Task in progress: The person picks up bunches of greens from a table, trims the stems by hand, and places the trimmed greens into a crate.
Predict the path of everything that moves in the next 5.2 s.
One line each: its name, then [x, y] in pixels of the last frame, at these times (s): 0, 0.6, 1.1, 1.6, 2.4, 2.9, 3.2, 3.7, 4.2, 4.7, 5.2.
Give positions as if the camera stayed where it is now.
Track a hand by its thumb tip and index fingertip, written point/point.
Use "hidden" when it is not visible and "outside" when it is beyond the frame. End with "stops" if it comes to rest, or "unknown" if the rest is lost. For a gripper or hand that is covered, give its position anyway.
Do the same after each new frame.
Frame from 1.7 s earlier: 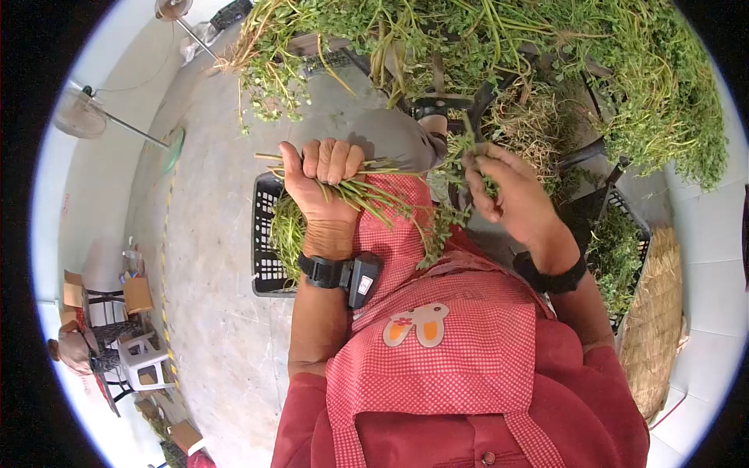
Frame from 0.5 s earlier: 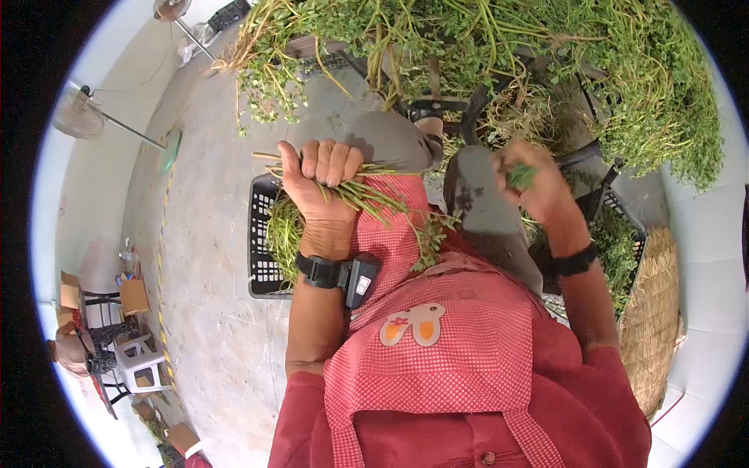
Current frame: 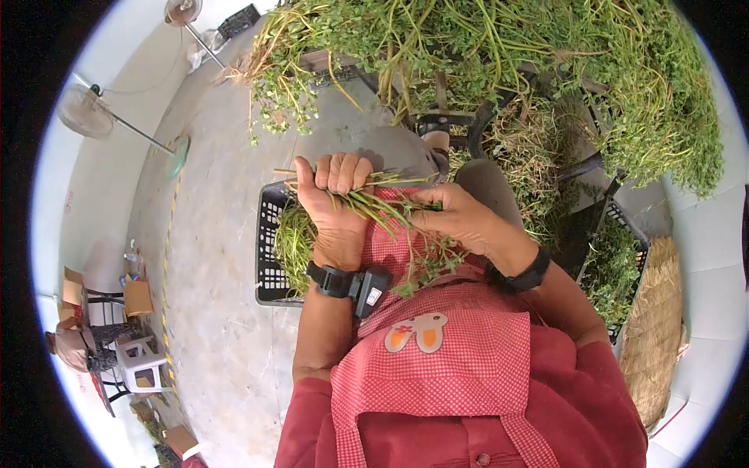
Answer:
bunch of green stems: [348, 195] [353, 193] [348, 195] [349, 196] [352, 196] [354, 197] [359, 198] [355, 197] [370, 181] [401, 182] [367, 199]
handful of leafy trimmings: [431, 206] [481, 222] [453, 208] [448, 223] [444, 229] [434, 226] [441, 239] [456, 240] [504, 212] [502, 204] [492, 217]
left hand: [294, 153]/[319, 187] [298, 149]/[320, 185] [293, 150]/[316, 186] [291, 152]/[316, 186] [291, 152]/[318, 188] [296, 150]/[326, 187] [300, 147]/[330, 188] [295, 149]/[326, 186] [324, 137]/[357, 162] [366, 132]/[396, 143] [330, 139]/[352, 155]
right hand: [405, 220]/[397, 217] [472, 200]/[462, 204] [431, 213]/[429, 213] [426, 236]/[422, 235] [430, 236]/[425, 244] [433, 234]/[426, 228] [435, 241]/[432, 237] [440, 227]/[442, 238] [496, 179]/[487, 190] [476, 204]/[470, 200] [475, 230]/[477, 216]

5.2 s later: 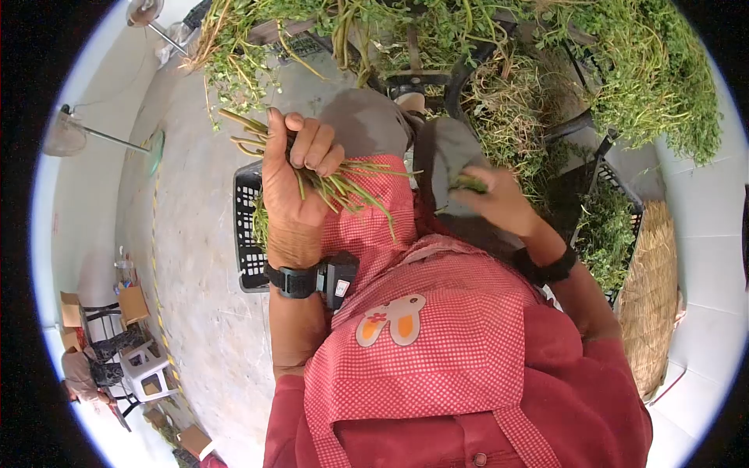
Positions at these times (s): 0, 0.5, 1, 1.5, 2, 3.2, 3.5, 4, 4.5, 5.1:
bunch of green stems: [316, 175] [339, 153] [353, 150] [362, 153] [381, 159] [352, 149] [355, 155] [343, 138] [356, 128] [348, 135]
handful of leafy trimmings: [472, 183] [525, 146] [435, 102] [401, 159] [440, 91] [438, 138] [449, 137] [398, 189] [419, 152] [418, 173]
left hand: [268, 114]/[292, 128] [311, 116]/[339, 105] [339, 112]/[359, 102] [345, 111]/[365, 113] [361, 114]/[406, 113] [328, 107]/[354, 117] [318, 107]/[344, 121] [298, 115]/[327, 114] [302, 118]/[333, 111] [299, 113]/[325, 108]
right hand: [453, 198]/[454, 181] [504, 148]/[508, 144] [408, 105]/[409, 111] [377, 163]/[382, 133] [404, 99]/[406, 90] [395, 123]/[390, 128] [406, 128]/[404, 130] [373, 204]/[368, 188] [378, 161]/[386, 144] [389, 176]/[389, 166]

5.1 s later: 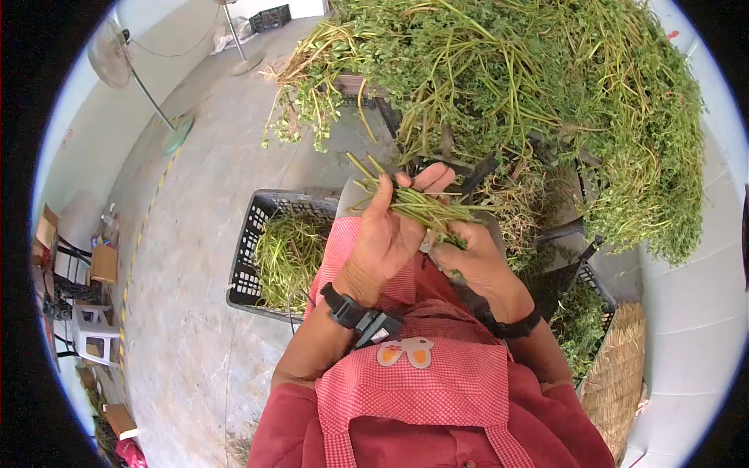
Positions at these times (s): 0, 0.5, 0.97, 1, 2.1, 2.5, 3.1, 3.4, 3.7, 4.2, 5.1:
bunch of green stems: [417, 205] [394, 206] [431, 220] [433, 220] [403, 229] [376, 226] [331, 208] [389, 218] [396, 225] [409, 227] [413, 232]
handful of leafy trimmings: [453, 246] [557, 271] [527, 241] [520, 236] [561, 287] hidden hidden hidden hidden hidden hidden
left hand: [383, 174]/[409, 180] [376, 173]/[404, 170] [424, 188]/[460, 188] [426, 189]/[462, 189] [404, 194]/[417, 183] [356, 172]/[373, 172] [305, 175]/[338, 161] [378, 180]/[414, 178] [382, 182]/[416, 196] [399, 184]/[439, 197] [413, 195]/[454, 206]
right hand: [433, 243]/[432, 236] [560, 258]/[560, 256] [520, 228]/[509, 219] [510, 226]/[498, 218] [558, 283]/[567, 269] [604, 338]/[606, 331] [526, 271]/[522, 270] [426, 233]/[426, 211] [444, 212]/[441, 217] [430, 233]/[418, 221] [437, 234]/[427, 229]

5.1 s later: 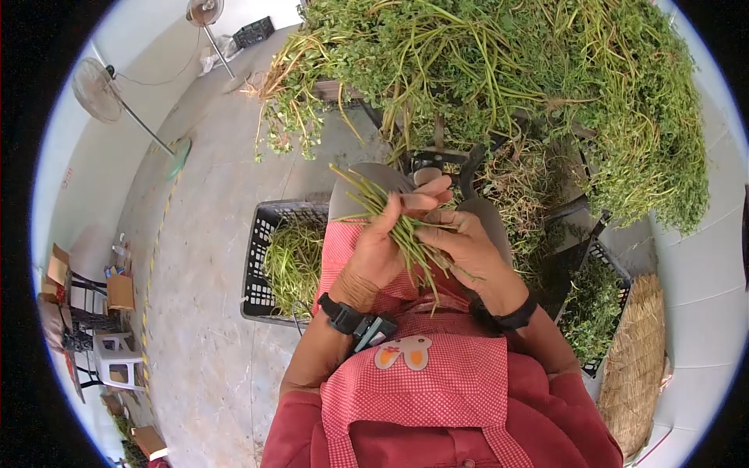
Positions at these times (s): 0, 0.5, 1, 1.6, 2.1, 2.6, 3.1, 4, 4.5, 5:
bunch of green stems: [401, 229] [339, 214] [345, 214] [405, 238] [237, 199] [266, 248] hidden hidden hidden hidden
left hand: [391, 193]/[434, 198] [317, 180]/[346, 165] [330, 187]/[365, 167] [410, 222]/[452, 207] [235, 173]/[264, 155] [254, 222]/[229, 218] [340, 337]/[342, 326] [314, 421]/[317, 416] [382, 286]/[346, 262] [377, 303]/[337, 269]
right hand: [422, 229]/[413, 225] [519, 234]/[517, 226] [584, 236]/[583, 229] [431, 257]/[435, 250] [569, 216]/[562, 219] [608, 270]/[614, 265] [521, 319]/[523, 309] [495, 321]/[495, 314] [495, 320]/[495, 314] [501, 323]/[502, 319]

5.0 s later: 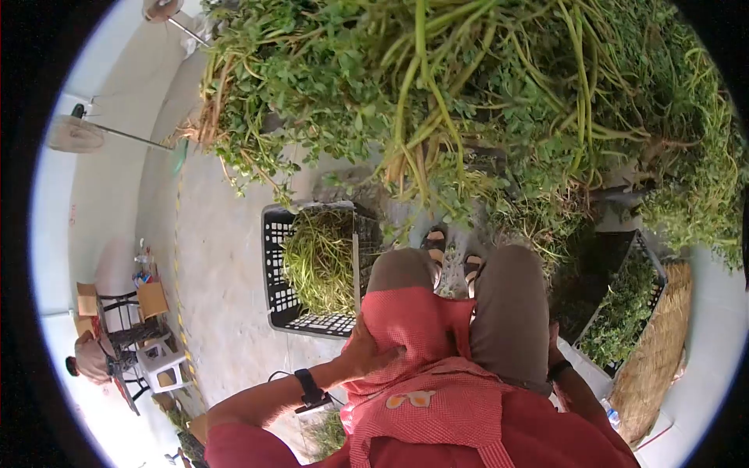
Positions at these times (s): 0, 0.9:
left hand: [401, 355]/[356, 310] [414, 345]/[376, 310]
right hand: [531, 329]/[533, 322] [530, 308]/[533, 306]

